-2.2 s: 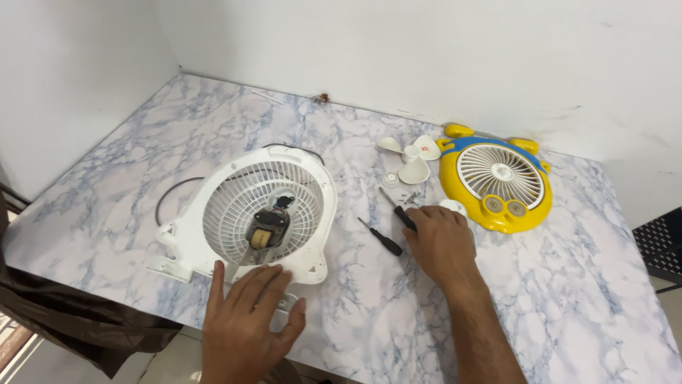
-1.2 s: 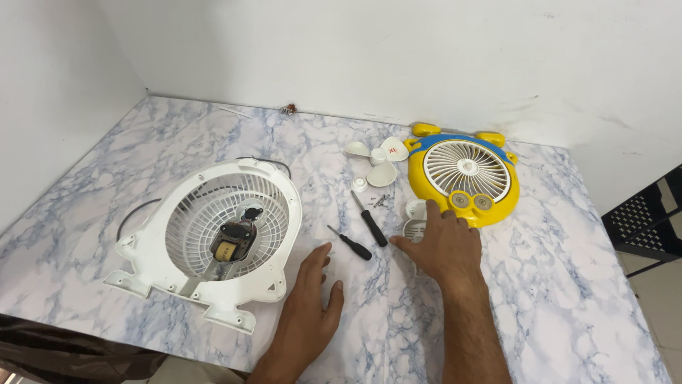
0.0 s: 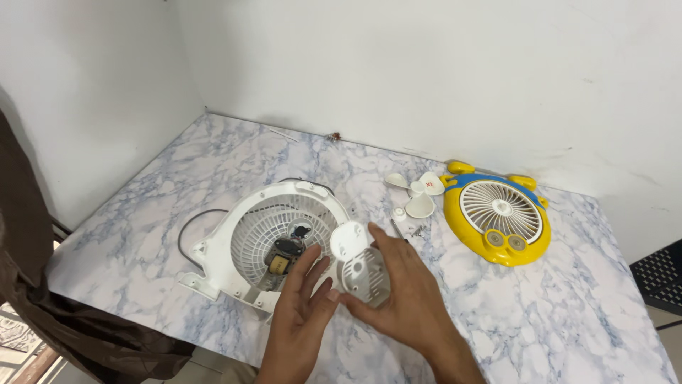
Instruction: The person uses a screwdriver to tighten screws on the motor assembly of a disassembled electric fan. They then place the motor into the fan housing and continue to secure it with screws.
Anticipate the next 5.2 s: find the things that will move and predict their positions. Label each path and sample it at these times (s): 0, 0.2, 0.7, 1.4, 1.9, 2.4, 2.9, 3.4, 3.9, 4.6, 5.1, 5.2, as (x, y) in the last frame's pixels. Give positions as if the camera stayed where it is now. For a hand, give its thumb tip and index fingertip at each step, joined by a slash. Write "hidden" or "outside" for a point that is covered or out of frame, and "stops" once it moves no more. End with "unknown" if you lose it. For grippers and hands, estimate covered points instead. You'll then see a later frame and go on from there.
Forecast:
white slotted plastic motor cover: (360, 270) (341, 279) (320, 274) (296, 252) (285, 248) (308, 239) (391, 239) (439, 266) (448, 276) (458, 276) (456, 268) (456, 268)
left hand: (333, 293)/(317, 249) (325, 277)/(321, 238) (315, 263)/(315, 231) (287, 279)/(285, 232) (304, 284)/(268, 226) (317, 289)/(269, 231) (375, 307)/(353, 246) (423, 324)/(409, 260) (428, 323)/(423, 262) (387, 301)/(390, 263) (295, 282)/(276, 243) (272, 276)/(252, 237)
right hand: (344, 300)/(376, 224) (326, 311)/(354, 233) (304, 307)/(331, 233) (296, 284)/(319, 208) (308, 259)/(307, 208) (321, 248)/(328, 199) (404, 246)/(406, 224) (452, 267)/(462, 249) (458, 274)/(470, 261) (453, 265)/(470, 235) (401, 262)/(412, 227) (394, 265)/(402, 233)

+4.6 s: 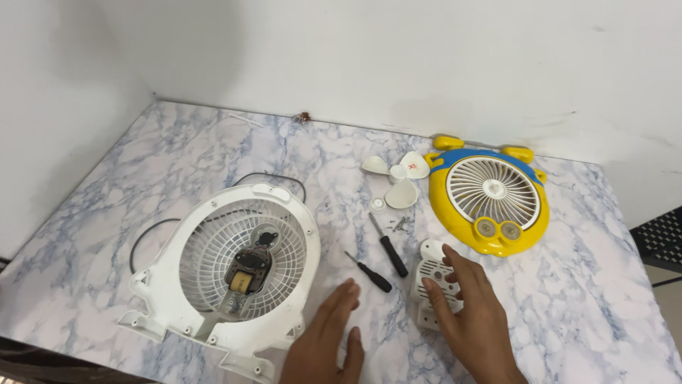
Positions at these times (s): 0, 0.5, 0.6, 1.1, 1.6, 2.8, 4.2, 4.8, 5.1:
small black screwdriver: (372, 274) (372, 274) (372, 274) (364, 257) (282, 220) (254, 238) stops
white fan housing with motor: (239, 267) (239, 267) (239, 267) (238, 272) (241, 274) (237, 272) (224, 275) stops
left hand: (355, 332)/(354, 290) (244, 330)/(214, 289) (215, 327)/(184, 286) (154, 311)/(135, 285) (174, 325)/(167, 306) (235, 267)/(242, 254) (240, 264)/(245, 261) stops
right hand: (427, 284)/(444, 246) (367, 288)/(377, 243) (361, 289)/(368, 250) (364, 272)/(359, 245) (278, 231)/(276, 201) (251, 239)/(243, 227) (251, 248)/(240, 234) (247, 250)/(242, 234) (244, 253)/(241, 232)

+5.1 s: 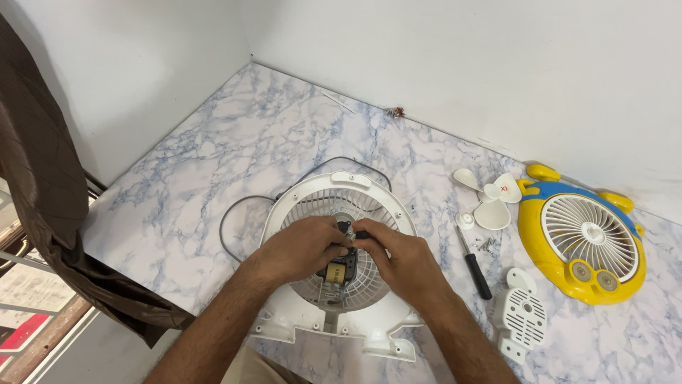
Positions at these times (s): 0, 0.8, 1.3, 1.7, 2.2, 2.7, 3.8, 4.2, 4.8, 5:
small black screwdriver: (360, 235) (350, 244) (356, 239) (406, 217) (438, 225) (449, 247) (444, 268) (447, 275) stops
large black-handled screwdriver: (474, 269) (474, 269) (474, 269) (474, 269) (474, 269) (474, 269) (474, 269) (474, 269) (482, 248) (466, 241)
left hand: (343, 254)/(345, 249) (345, 254)/(343, 249) (344, 255)/(345, 250) (343, 256)/(343, 253) (375, 237)/(377, 213) (445, 216)/(445, 208) (423, 242)/(420, 241) (435, 231)/(444, 223) (425, 223)/(443, 191) (434, 224)/(442, 186)
right hand: (358, 246)/(357, 223) (358, 250)/(350, 236) (357, 250)/(354, 231) (411, 228)/(416, 213) (448, 251)/(457, 240) (450, 277)/(460, 270) (439, 288)/(454, 291) (457, 279)/(472, 278) (484, 267)/(494, 252) (473, 265)/(489, 242)

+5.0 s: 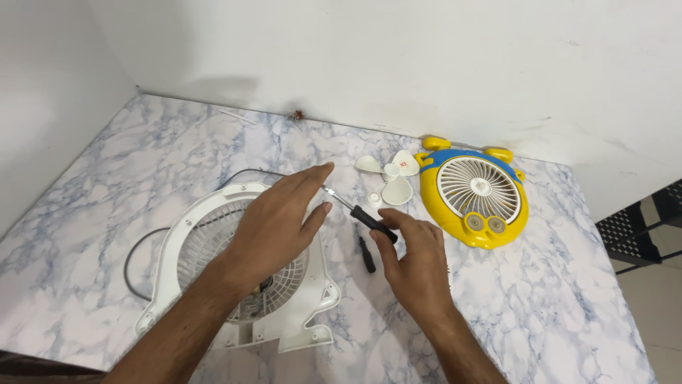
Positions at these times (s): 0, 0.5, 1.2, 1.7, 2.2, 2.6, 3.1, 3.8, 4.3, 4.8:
large black-handled screwdriver: (364, 218) (314, 233) (222, 237) (230, 241) (230, 242) (231, 244) (233, 238) stops
left hand: (326, 207)/(328, 171) (262, 256)/(271, 243) (207, 268)/(224, 246) (217, 274)/(227, 252) (207, 270)/(219, 236) (208, 274)/(232, 255) (203, 281)/(236, 253) (200, 281)/(234, 256) (218, 264)/(224, 229) (235, 252)/(232, 239)
right hand: (375, 238)/(384, 214) (323, 241)/(334, 204) (227, 242)/(209, 213) (236, 243)/(218, 218) (238, 247)/(219, 221) (240, 243)/(217, 226) (237, 246)/(216, 220) (230, 250)/(219, 223) (239, 234)/(219, 217) (234, 243)/(212, 223)

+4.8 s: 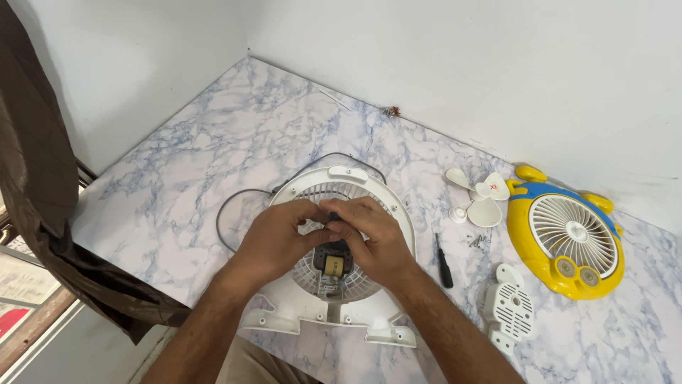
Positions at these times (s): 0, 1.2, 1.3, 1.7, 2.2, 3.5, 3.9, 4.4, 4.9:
large black-handled screwdriver: (332, 220) (331, 217) (331, 221) (363, 210) (364, 221) stops
left hand: (335, 235)/(330, 221) (329, 237)/(326, 227) (329, 240)/(325, 228) (319, 240)/(329, 224) (343, 236)/(347, 234) (345, 236)/(350, 237) (353, 241)/(358, 223) (362, 240)/(359, 225) (360, 237)/(360, 227)
right hand: (336, 226)/(324, 203) (332, 223)/(325, 200) (333, 223)/(326, 200) (372, 204)/(369, 179) (370, 216)/(365, 191) (371, 219)/(361, 202) (370, 222)/(354, 205) (364, 221)/(354, 207) (365, 222)/(361, 203)

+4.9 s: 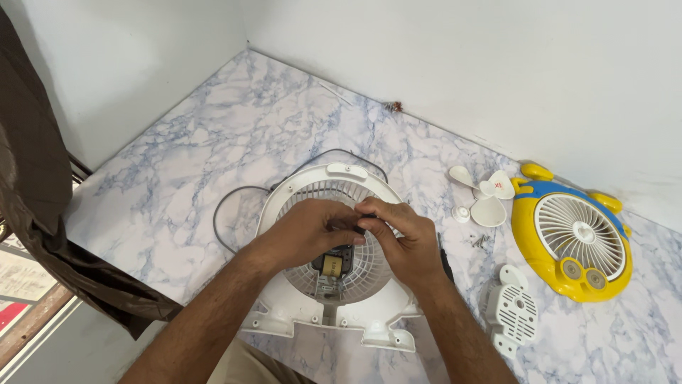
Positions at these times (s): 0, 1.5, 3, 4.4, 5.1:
large black-handled screwdriver: (361, 223) (365, 222) (368, 224) (371, 186) (358, 188)
left hand: (360, 241)/(361, 230) (361, 244)/(361, 233) (360, 249)/(361, 240) (314, 231)/(336, 192) (326, 221)/(341, 205)
right hand: (365, 225)/(362, 206) (368, 228)/(358, 210) (366, 237)/(361, 209) (373, 193)/(375, 155) (362, 195)/(359, 164)

